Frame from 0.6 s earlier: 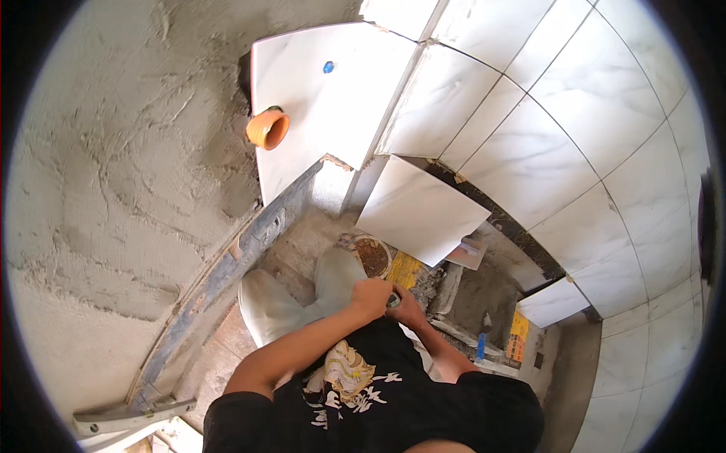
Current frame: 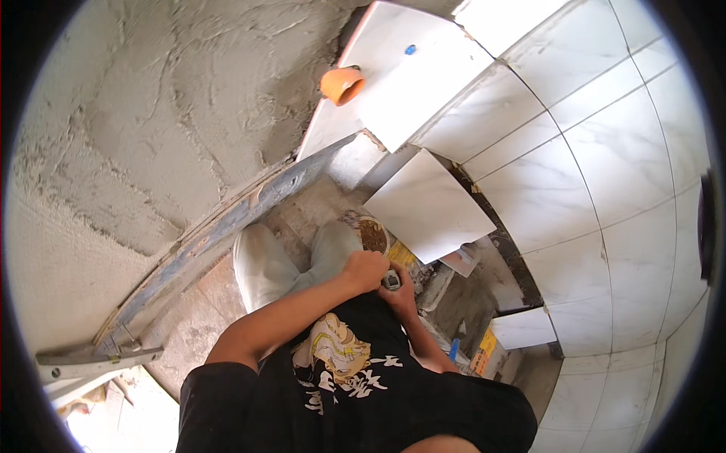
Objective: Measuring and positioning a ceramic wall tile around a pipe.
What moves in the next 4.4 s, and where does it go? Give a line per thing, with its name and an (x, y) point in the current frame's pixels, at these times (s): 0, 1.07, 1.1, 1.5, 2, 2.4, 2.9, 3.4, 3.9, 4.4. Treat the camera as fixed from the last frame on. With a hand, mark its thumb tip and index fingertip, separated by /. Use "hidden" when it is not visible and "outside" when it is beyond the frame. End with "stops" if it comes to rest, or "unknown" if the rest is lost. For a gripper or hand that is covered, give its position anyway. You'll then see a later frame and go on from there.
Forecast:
white ceramic tile with pipe cutouts: (388, 82) (388, 82) (388, 82) (374, 69) (371, 62) (366, 61) (366, 61) (377, 61) (387, 66) (379, 68)
left hand: (375, 277)/(375, 272) outside outside outside outside outside outside outside (382, 7)/outside outside
right hand: (375, 287)/(385, 263) (332, 168)/(340, 161) (328, 155)/(338, 151) (300, 151)/(313, 141) (301, 152)/(327, 137) (308, 153)/(322, 140) (310, 153)/(319, 139) (319, 151)/(325, 135) (321, 149)/(324, 133) (323, 155)/(322, 137)

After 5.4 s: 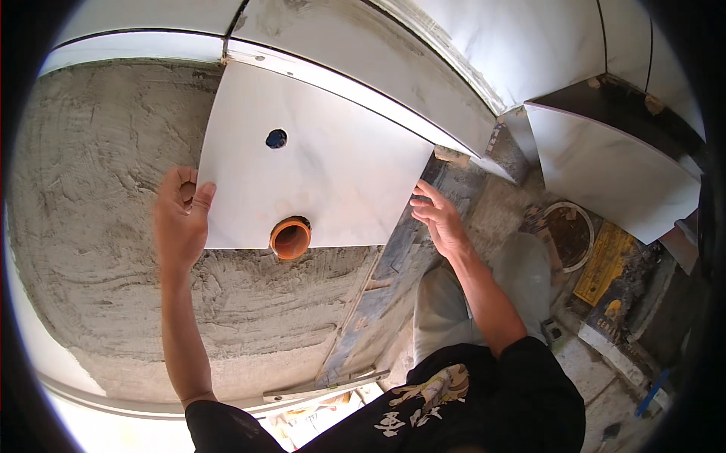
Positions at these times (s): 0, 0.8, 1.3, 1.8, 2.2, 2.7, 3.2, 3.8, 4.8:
white ceramic tile with pipe cutouts: (309, 161) (331, 303) (370, 347) (331, 367) (310, 442) outside outside outside outside
left hand: (212, 181)/(203, 180) (280, 364)/(268, 348) (322, 392)/(315, 372) (254, 401)/(272, 374) outside/(255, 447) outside outside outside outside
right hand: (416, 208)/(415, 182) (435, 247)/(429, 228) (452, 294)/(448, 283) (420, 298)/(423, 288) (358, 374)/(393, 367) (261, 443)/(277, 450) outside outside outside

